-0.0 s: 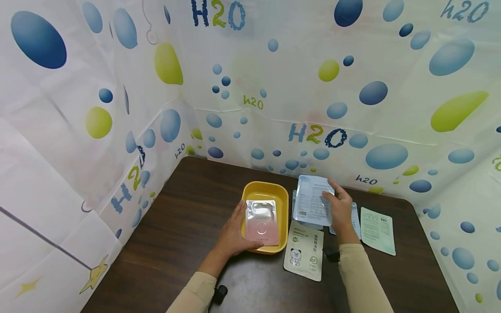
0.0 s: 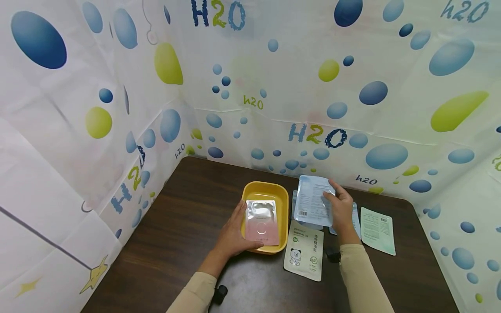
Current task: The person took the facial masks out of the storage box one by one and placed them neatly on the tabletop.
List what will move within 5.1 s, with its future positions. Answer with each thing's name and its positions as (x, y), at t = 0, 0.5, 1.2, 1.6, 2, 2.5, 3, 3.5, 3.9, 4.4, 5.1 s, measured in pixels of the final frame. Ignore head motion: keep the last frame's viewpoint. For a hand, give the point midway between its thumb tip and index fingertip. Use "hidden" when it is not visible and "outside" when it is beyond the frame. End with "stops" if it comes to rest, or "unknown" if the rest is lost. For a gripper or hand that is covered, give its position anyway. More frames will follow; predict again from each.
light blue facial mask packet with barcode: (315, 201) (326, 211) (341, 235) (344, 252) (344, 261) (346, 269) stops
right hand: (321, 185) (333, 194) (344, 218) (347, 234) (346, 246) (348, 254) (348, 256) (347, 256) (350, 255) (354, 253) (358, 245)

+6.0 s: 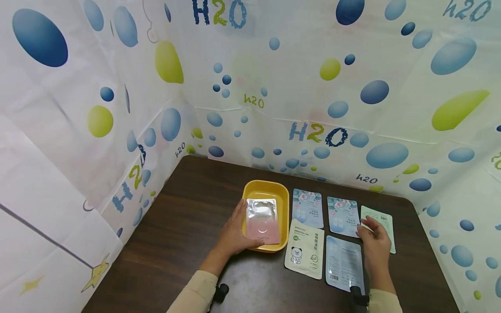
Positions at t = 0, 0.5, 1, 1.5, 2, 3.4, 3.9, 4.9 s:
right hand: (356, 220) (345, 202) (328, 189) (306, 180) (285, 180) (265, 196) (260, 199) (259, 200)

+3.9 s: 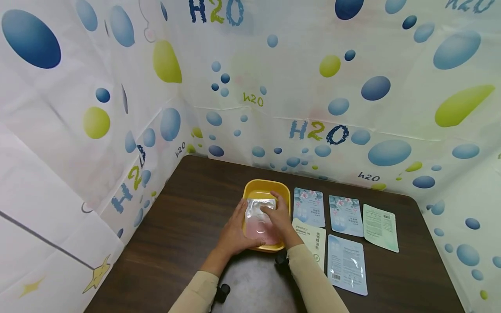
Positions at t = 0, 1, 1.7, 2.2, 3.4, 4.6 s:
pink and silver facial mask packet: (261, 222) (259, 220) (261, 218) (262, 215) (276, 202) (308, 197)
right hand: (261, 198) (260, 199) (261, 197) (263, 194) (282, 181) (316, 176)

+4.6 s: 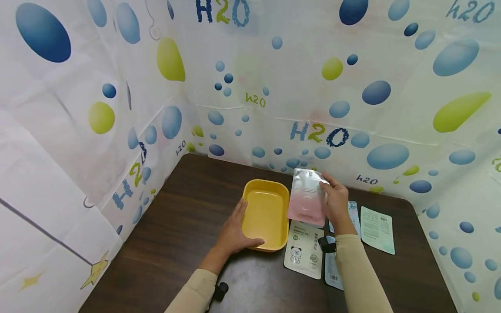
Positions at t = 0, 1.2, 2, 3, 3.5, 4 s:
pink and silver facial mask packet: (308, 197) (347, 205) (368, 227) hidden hidden (386, 285)
right hand: (316, 178) (357, 184) (379, 208) unknown

